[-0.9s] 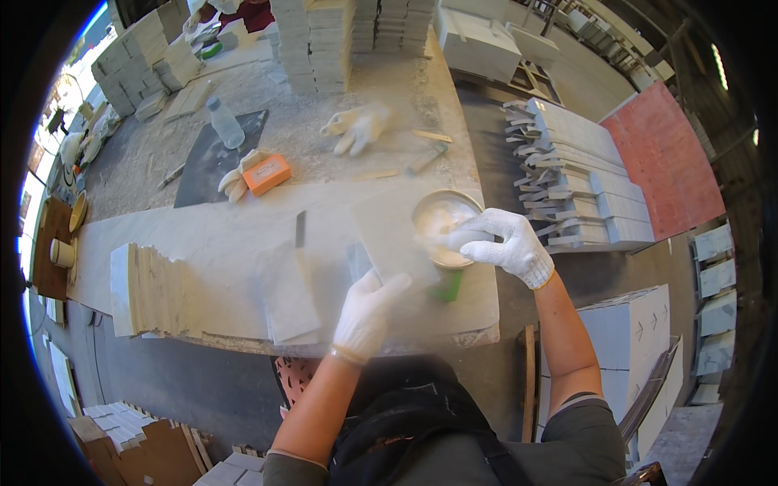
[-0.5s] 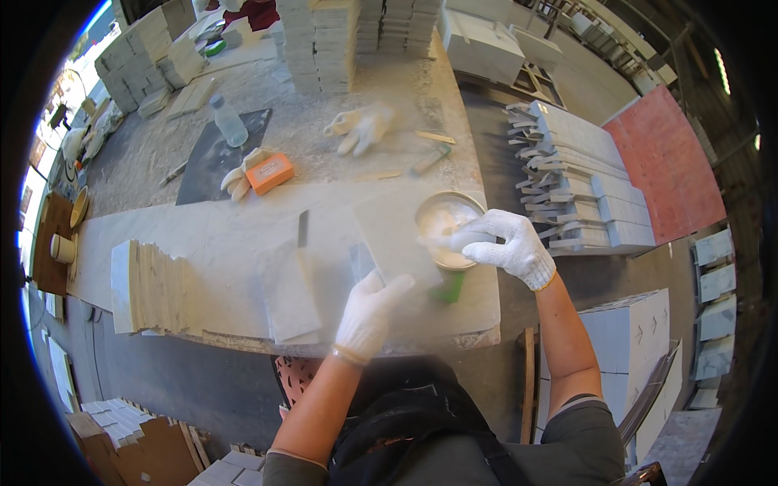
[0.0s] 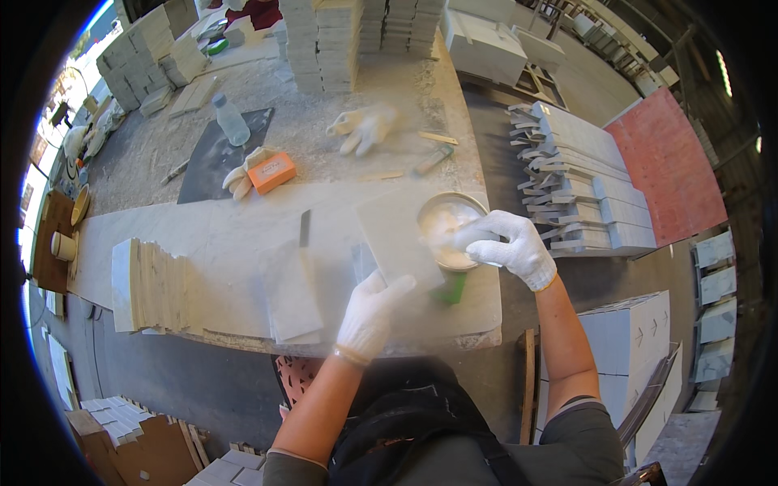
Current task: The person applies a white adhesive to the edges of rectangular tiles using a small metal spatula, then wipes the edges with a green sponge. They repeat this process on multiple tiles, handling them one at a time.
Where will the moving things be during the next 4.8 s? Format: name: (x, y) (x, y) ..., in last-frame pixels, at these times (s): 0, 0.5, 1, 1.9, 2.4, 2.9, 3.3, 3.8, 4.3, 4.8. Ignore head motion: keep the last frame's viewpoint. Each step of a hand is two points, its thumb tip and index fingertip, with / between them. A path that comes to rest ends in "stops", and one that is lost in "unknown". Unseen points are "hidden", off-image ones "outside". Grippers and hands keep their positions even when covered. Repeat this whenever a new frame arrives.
rectangular white stone tile: (399, 243) (397, 243) (396, 241) (392, 241) (392, 238) (395, 240) (414, 234) (427, 221) (423, 222) (420, 218)
small flat metal spatula: hidden hidden hidden hidden hidden hidden hidden (465, 229) (467, 233) (476, 244)
metal spoon: (455, 241) (483, 244) stops
left hand: (409, 277)/(412, 270) (403, 276)/(407, 272) (405, 278)/(409, 274) (395, 272)/(398, 266) (399, 271)/(399, 264) (403, 271)/(405, 262) (421, 262)/(421, 259) (433, 252)/(428, 252) (425, 253)/(416, 256) (424, 261)/(412, 259)
right hand: (474, 250)/(465, 235) (423, 171)/(419, 154) (411, 193)/(399, 182) (529, 283)/(525, 273) (546, 282)/(536, 271) (472, 252)/(473, 246) (476, 251)/(466, 245) (478, 237)/(472, 229) (476, 244)/(467, 241) (482, 261)/(482, 240)

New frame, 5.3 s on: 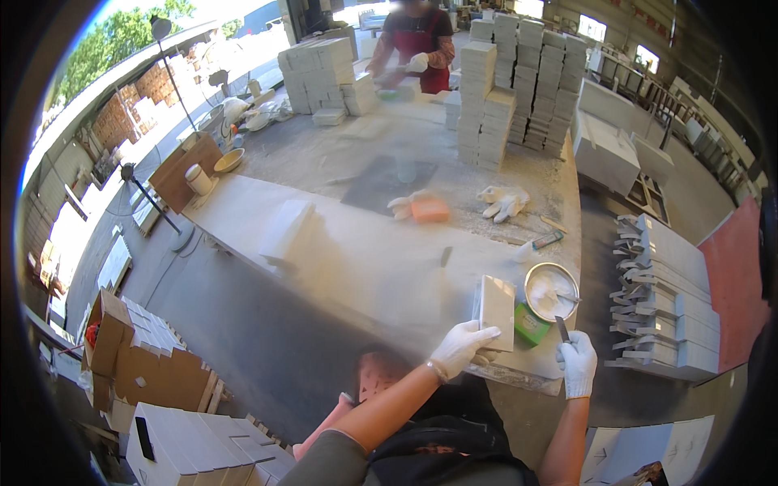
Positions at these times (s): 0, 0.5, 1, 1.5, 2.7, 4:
small flat metal spatula: (563, 329) (540, 339) hidden hidden (511, 327) (509, 324)
left hand: (498, 329)/(499, 336) (474, 346)/(459, 322) (466, 381)/(462, 383) (454, 360)/(456, 359) (478, 368)/(477, 331) (479, 365)/(477, 330)
right hand: (565, 347)/(565, 340) (543, 357)/(549, 335) (470, 385)/(479, 353) (489, 398)/(493, 371) (517, 337)/(517, 320) (516, 337)/(514, 319)

